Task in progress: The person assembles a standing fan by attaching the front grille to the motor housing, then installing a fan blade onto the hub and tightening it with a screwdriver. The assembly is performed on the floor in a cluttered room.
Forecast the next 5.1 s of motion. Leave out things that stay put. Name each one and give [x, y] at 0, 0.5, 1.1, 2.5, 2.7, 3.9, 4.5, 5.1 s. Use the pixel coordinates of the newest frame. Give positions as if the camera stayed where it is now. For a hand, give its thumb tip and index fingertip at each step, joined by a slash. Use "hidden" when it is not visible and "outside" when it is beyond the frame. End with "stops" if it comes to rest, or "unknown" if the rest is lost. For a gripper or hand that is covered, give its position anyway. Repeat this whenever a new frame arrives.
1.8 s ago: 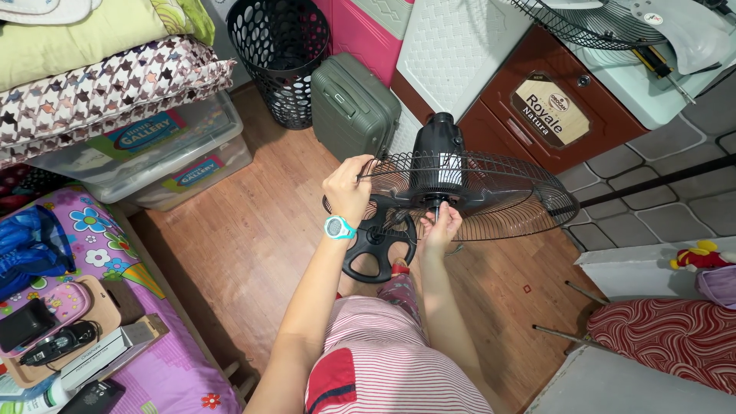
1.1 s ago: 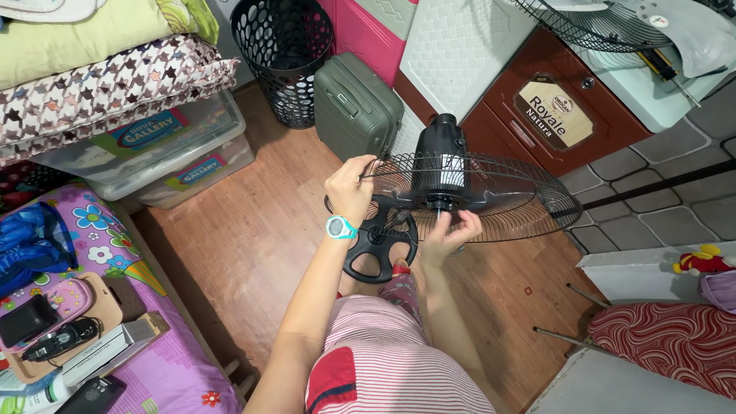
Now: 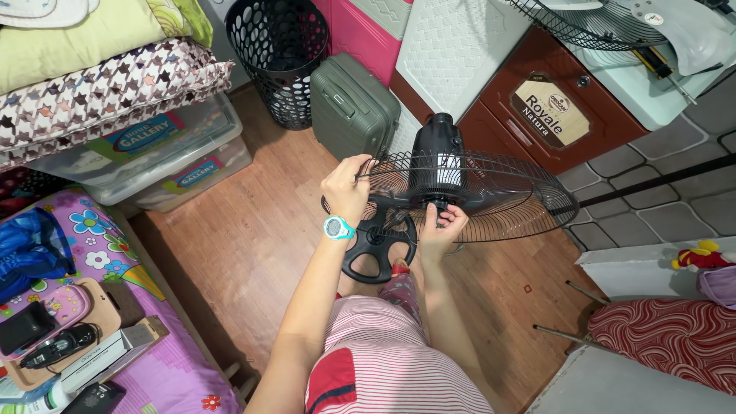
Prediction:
right hand: [431, 206]/[448, 206] [443, 208]/[447, 209] [455, 211]/[444, 213] [426, 207]/[442, 201] [434, 205]/[448, 202] [434, 213]/[438, 210] [421, 208]/[428, 201] [424, 205]/[444, 203]

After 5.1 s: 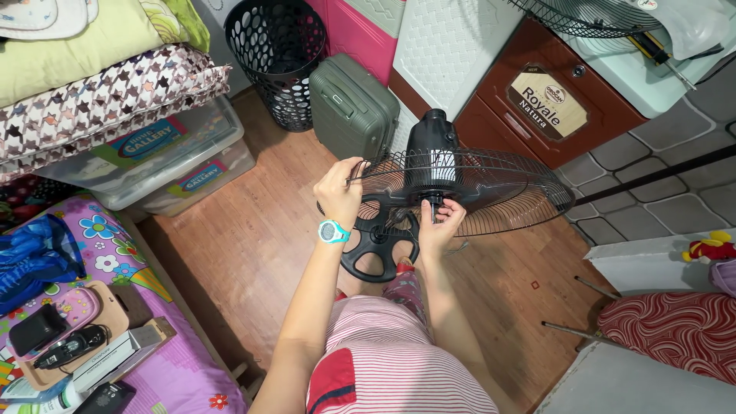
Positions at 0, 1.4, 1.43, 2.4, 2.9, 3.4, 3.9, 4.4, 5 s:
right hand: [423, 202]/[444, 200] [413, 212]/[415, 203] [414, 212]/[416, 202] [417, 207]/[440, 201] [428, 204]/[440, 206] [445, 206]/[430, 211] [412, 213]/[418, 209] [418, 210]/[425, 200] [424, 204]/[442, 202]

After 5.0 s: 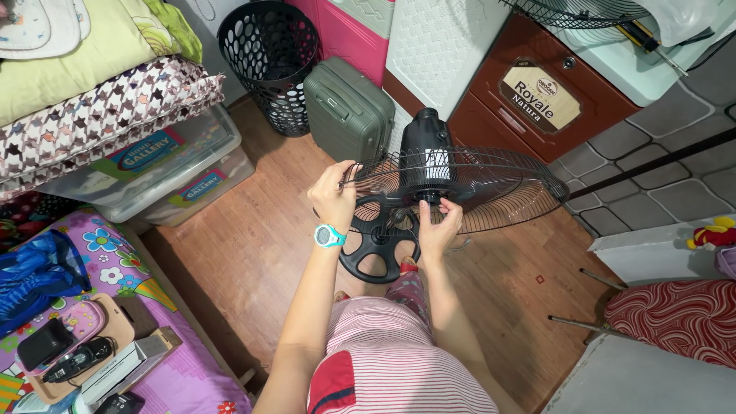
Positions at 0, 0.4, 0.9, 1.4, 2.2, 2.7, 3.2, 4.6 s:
right hand: [422, 203]/[440, 200] [433, 202]/[439, 205] [439, 202]/[435, 208] [438, 205]/[446, 203] [418, 200]/[440, 201] [433, 196]/[437, 205] [438, 197]/[435, 205] [438, 197]/[432, 212]

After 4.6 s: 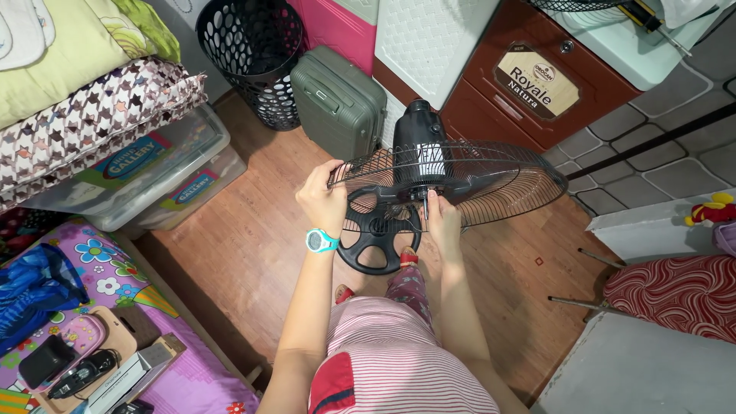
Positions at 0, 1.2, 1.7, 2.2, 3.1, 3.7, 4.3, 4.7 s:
pale three-blade fan propeller: [683, 9] [683, 9] [683, 9] [683, 9] outside outside outside outside
black standing fan with rear wire grille: [422, 174] [440, 183] stops
left hand: [337, 174]/[339, 163] [382, 185]/[341, 146] [412, 174]/[408, 151] [554, 77]/[569, 46] outside outside outside outside
right hand: [432, 192]/[426, 206] [451, 225]/[450, 208] [511, 235]/[505, 211] [617, 153]/[607, 141] [631, 40]/[603, 50] [613, 40]/[604, 51] [666, 45]/[652, 40] [676, 103]/[669, 84]

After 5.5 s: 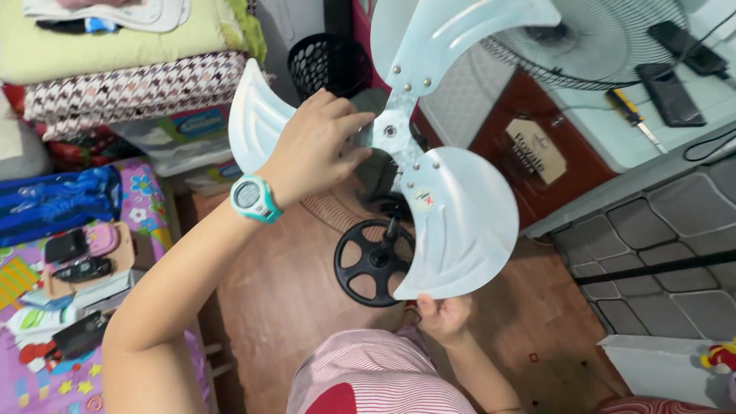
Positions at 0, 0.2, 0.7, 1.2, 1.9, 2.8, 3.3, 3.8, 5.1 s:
pale three-blade fan propeller: [390, 131] [352, 167] [294, 207] [285, 223] [338, 241] [380, 234] stops
left hand: [364, 154]/[371, 118] [326, 190]/[335, 154] [269, 227]/[277, 193] [270, 242]/[267, 214] [339, 255]/[329, 239] [384, 241]/[370, 233] stops
right hand: [422, 293]/[424, 274] [373, 326]/[377, 302] [324, 378]/[316, 355] [332, 357]/[326, 333] [415, 322]/[418, 324] [464, 280]/[464, 277] [475, 276]/[470, 266] [475, 269]/[474, 260] [471, 267]/[471, 262]

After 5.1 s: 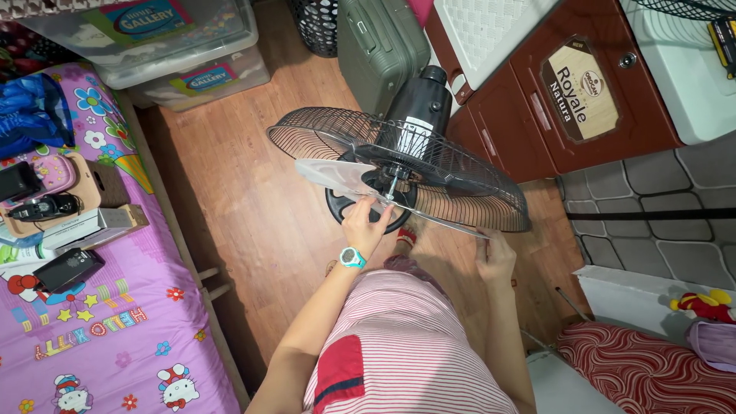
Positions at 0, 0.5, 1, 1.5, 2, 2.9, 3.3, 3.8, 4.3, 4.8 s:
pale three-blade fan propeller: [386, 200] [390, 196] [389, 196] [388, 199] [387, 199] [373, 202] [374, 203] [371, 205] [377, 207] [393, 203]
yellow and black screwdriver: [726, 48] [726, 48] [726, 48] [726, 48] [726, 48] [726, 48] [726, 48] [703, 53] outside [615, 270]
right hand: [480, 235]/[481, 229] [480, 234]/[483, 225] [483, 235]/[487, 224] [494, 241]/[494, 232] [496, 240]/[494, 232] [663, 158]/[668, 155] [707, 61]/[735, 45] [674, 63]/[700, 46] [703, 91]/outside [613, 289]/[627, 259]

